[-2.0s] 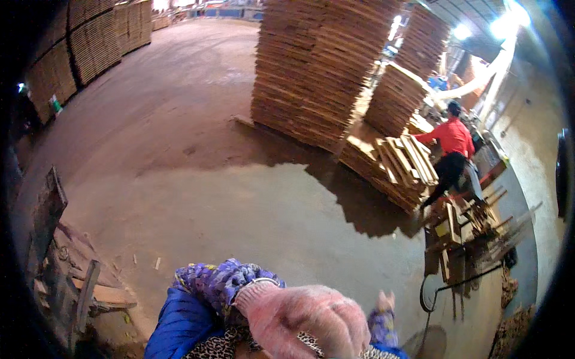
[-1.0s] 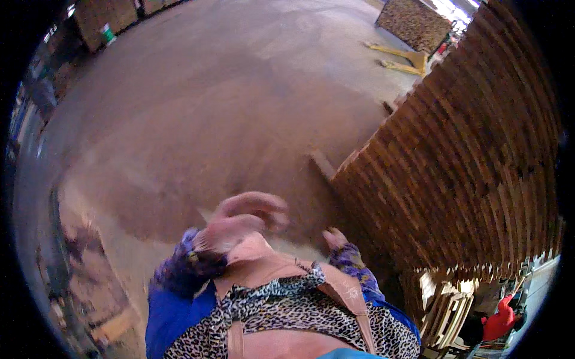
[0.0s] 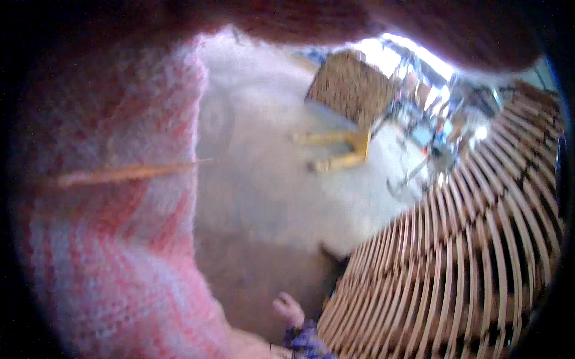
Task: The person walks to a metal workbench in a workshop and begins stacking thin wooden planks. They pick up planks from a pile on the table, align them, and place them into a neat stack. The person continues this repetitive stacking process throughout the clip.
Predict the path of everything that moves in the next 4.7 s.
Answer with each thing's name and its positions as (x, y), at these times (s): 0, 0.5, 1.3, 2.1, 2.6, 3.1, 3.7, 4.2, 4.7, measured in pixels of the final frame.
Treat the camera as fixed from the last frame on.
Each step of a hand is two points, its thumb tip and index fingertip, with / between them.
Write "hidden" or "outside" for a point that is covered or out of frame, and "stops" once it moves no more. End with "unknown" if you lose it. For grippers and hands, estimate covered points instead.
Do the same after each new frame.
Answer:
left hand: (275, 291)/(267, 250) (328, 199)/(322, 193) (415, 110)/(413, 101) (378, 165)/(373, 164) (438, 191)/(436, 191) (434, 196)/(431, 197) (466, 215)/(465, 216) (466, 219)/(464, 220) (477, 228)/(475, 230)
right hand: (278, 302)/(284, 296) (326, 267)/(327, 267) (377, 200)/(375, 205) (415, 206)/(412, 211) (431, 225)/(428, 231) (452, 226)/(450, 231) (459, 236)/(457, 240) (472, 230)/(471, 233) (471, 250)/(472, 254)

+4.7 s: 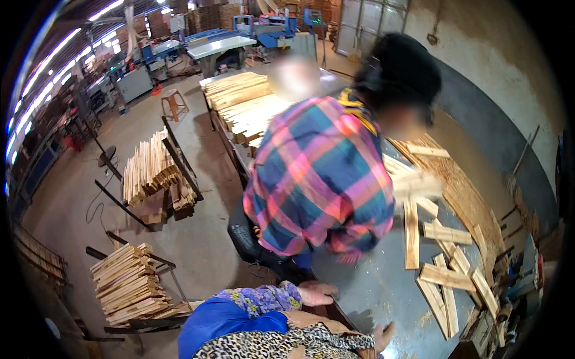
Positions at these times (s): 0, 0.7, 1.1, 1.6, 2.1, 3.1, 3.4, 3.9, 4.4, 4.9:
thin wooden plank: (411, 233) (411, 233) (411, 233) (411, 233) (411, 233) (411, 233) (411, 233) (411, 233) (375, 227) (370, 226)
thin wooden plank: hidden hidden hidden hidden hidden (411, 207) (411, 207) (401, 228) (394, 227) (385, 227)
left hand: (331, 302)/(334, 292) (394, 175)/(395, 150) (259, 32)/(245, 29) (249, 62)/(243, 47) (219, 250)/(206, 241) (364, 256)/(361, 247) (364, 257)/(366, 248) (362, 259)/(364, 246) (346, 267)/(343, 254) (373, 265)/(371, 256)
right hand: (379, 325)/(391, 323) (378, 291)/(387, 282) (376, 292)/(384, 282) (369, 304)/(383, 286) (372, 297)/(384, 285) (413, 243)/(422, 233) (435, 221)/(442, 221) (397, 271)/(406, 260) (391, 281)/(404, 277) (380, 261)/(393, 254)

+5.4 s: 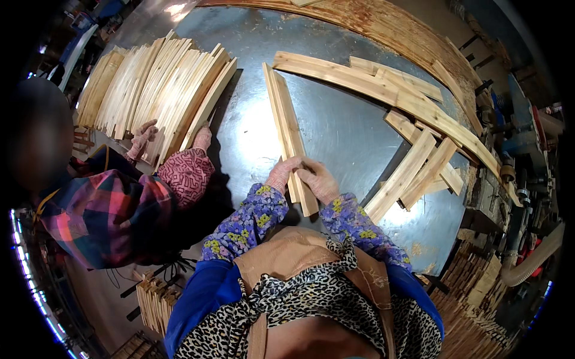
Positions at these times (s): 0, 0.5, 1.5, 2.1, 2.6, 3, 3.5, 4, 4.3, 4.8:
thin wooden plank: (283, 133) (279, 145) (253, 156) (253, 156) (268, 149) (272, 139) (241, 160) (170, 171) (213, 139) (209, 116)
thin wooden plank: (295, 142) (305, 151) (251, 154) (252, 153) (261, 147) (271, 135) (243, 154) (174, 168) (214, 140) (206, 114)
thin wooden plank: hidden (391, 105) (304, 84) (286, 125) (251, 145) (271, 133) (243, 148) (175, 164) (212, 140) (198, 109)
thin wooden plank: hidden hidden hidden (363, 100) (353, 103) (283, 142) (251, 151) (186, 166) (219, 141) (206, 112)
thin wooden plank: (334, 74) (334, 74) (334, 74) (334, 74) (334, 74) (334, 74) (285, 65) (275, 193) (307, 149) (215, 116)
left hand: (298, 158)/(297, 156) (288, 181)/(286, 174) (249, 177)/(255, 169) (243, 175)/(265, 174) (253, 170)/(266, 173) (276, 172)/(256, 165) (244, 201)/(222, 187) (193, 215)/(165, 203) (219, 190)/(195, 174) (197, 157)/(187, 142)
right hand: (300, 170)/(301, 160) (306, 182)/(311, 172) (327, 88)/(320, 77) (282, 107)/(285, 108) (359, 100)/(365, 102) (283, 138)/(294, 128) (327, 93)/(328, 70) (321, 213)/(306, 205) (325, 177)/(313, 177) (199, 176)/(212, 160)

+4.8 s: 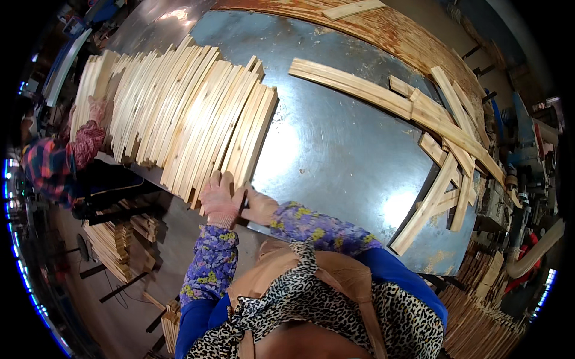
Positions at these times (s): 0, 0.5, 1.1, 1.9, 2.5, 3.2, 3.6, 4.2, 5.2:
thin wooden plank: (350, 87) (327, 76) (275, 141) (233, 149) hidden hidden hidden hidden hidden
thin wooden plank: hidden hidden hidden hidden (218, 128) (175, 127) stops
thin wooden plank: hidden hidden hidden hidden (340, 85) (340, 85) (340, 85) (340, 85) (339, 131)
thin wooden plank: hidden hidden hidden hidden hidden (210, 121) (206, 105) (204, 125) hidden
left hand: (243, 190)/(228, 174) (237, 193)/(229, 174) (238, 188)/(232, 173) (234, 181)/(221, 165) (216, 148)/(214, 133) (203, 158)/(189, 142) (193, 157)/(185, 147) (185, 150)/(177, 139) (288, 157)/(291, 152)
right hand: (245, 210)/(254, 190) (345, 95)/(347, 74) (277, 139)/(298, 127) (260, 99)/(269, 87) (202, 111)/(210, 102) (236, 71)/(242, 67) (235, 54)/(241, 50) (280, 122)/(278, 124) (333, 149)/(335, 142)

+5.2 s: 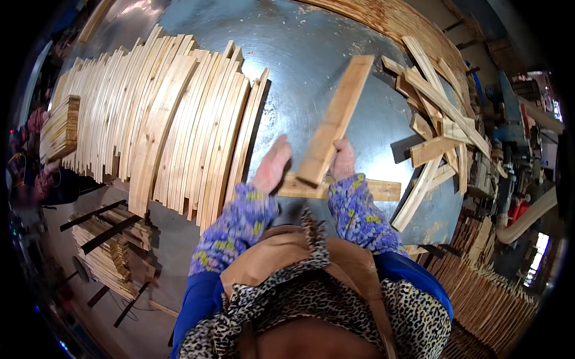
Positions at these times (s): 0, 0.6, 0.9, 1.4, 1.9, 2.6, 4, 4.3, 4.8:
thin wooden plank: (341, 188) (340, 166) (348, 159) (303, 146) (259, 117) (255, 136) hidden hidden hidden
thin wooden plank: (337, 118) (277, 130) (284, 135) (246, 144) (251, 119) (246, 136) hidden hidden hidden
thin wooden plank: hidden hidden hidden (408, 87) (408, 87) (319, 123) (240, 98) (209, 131) (159, 131)
thin wooden plank: hidden (368, 76) (368, 76) (368, 76) (368, 76) (319, 90) (255, 147) stops
thin wooden plank: hidden hidden hidden hidden hidden hidden (338, 60) (338, 60) (331, 72)
left hand: (288, 151)/(289, 144) (271, 161)/(263, 151) (283, 172)/(270, 159) (255, 218)/(246, 199) (261, 187)/(251, 161) (276, 188)/(271, 171) (250, 149)/(239, 125) (191, 143)/(189, 109) (222, 151)/(213, 130)
right hand: (332, 137)/(331, 127) (356, 190)/(354, 181) (356, 148)/(336, 154) (311, 137)/(303, 133) (270, 128)/(272, 121) (323, 101)/(318, 97) (228, 92)/(236, 83) (245, 91)/(244, 75) (338, 85)/(342, 69)

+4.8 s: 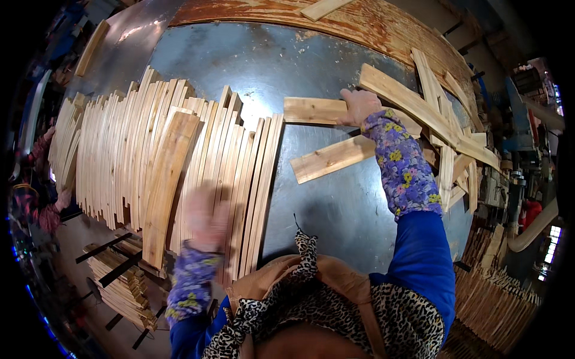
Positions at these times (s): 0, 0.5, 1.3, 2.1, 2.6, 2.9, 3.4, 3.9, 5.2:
thin wooden plank: (334, 111) (297, 163) (281, 177) (271, 159) hidden hidden hidden hidden hidden
thin wooden plank: (350, 153) (354, 154) (315, 178) (278, 156) (272, 161) (272, 161) (272, 161) hidden hidden
thin wooden plank: (409, 101) (409, 101) (409, 101) (290, 92) (339, 177) (326, 172) (299, 178) (302, 192) (289, 201)
thin wooden plank: hidden hidden hidden (412, 121) (412, 121) (384, 128) (338, 164) (303, 186) (296, 202)
thin wooden plank: hidden hidden hidden (436, 168) (436, 168) (436, 168) (436, 168) (409, 192) (318, 226)
thin wooden plank: hidden hidden hidden hidden (435, 185) (435, 185) (435, 185) (435, 185) (334, 243)
left hand: (230, 206)/(218, 187) (309, 186)/(311, 178) (286, 200)/(279, 188) (274, 228)/(271, 209) (325, 202)/(308, 183) (337, 199)/(309, 191) (292, 204)/(282, 190) (295, 219)/(286, 195) (294, 233)/(284, 225)
right hand: (343, 121)/(346, 101) (339, 163)/(333, 131) (319, 151)/(310, 149) (323, 117)/(328, 91) (353, 174)/(343, 186) (336, 143)/(332, 142) (328, 210)/(330, 202) (392, 191)/(408, 170) (304, 237)/(307, 229)

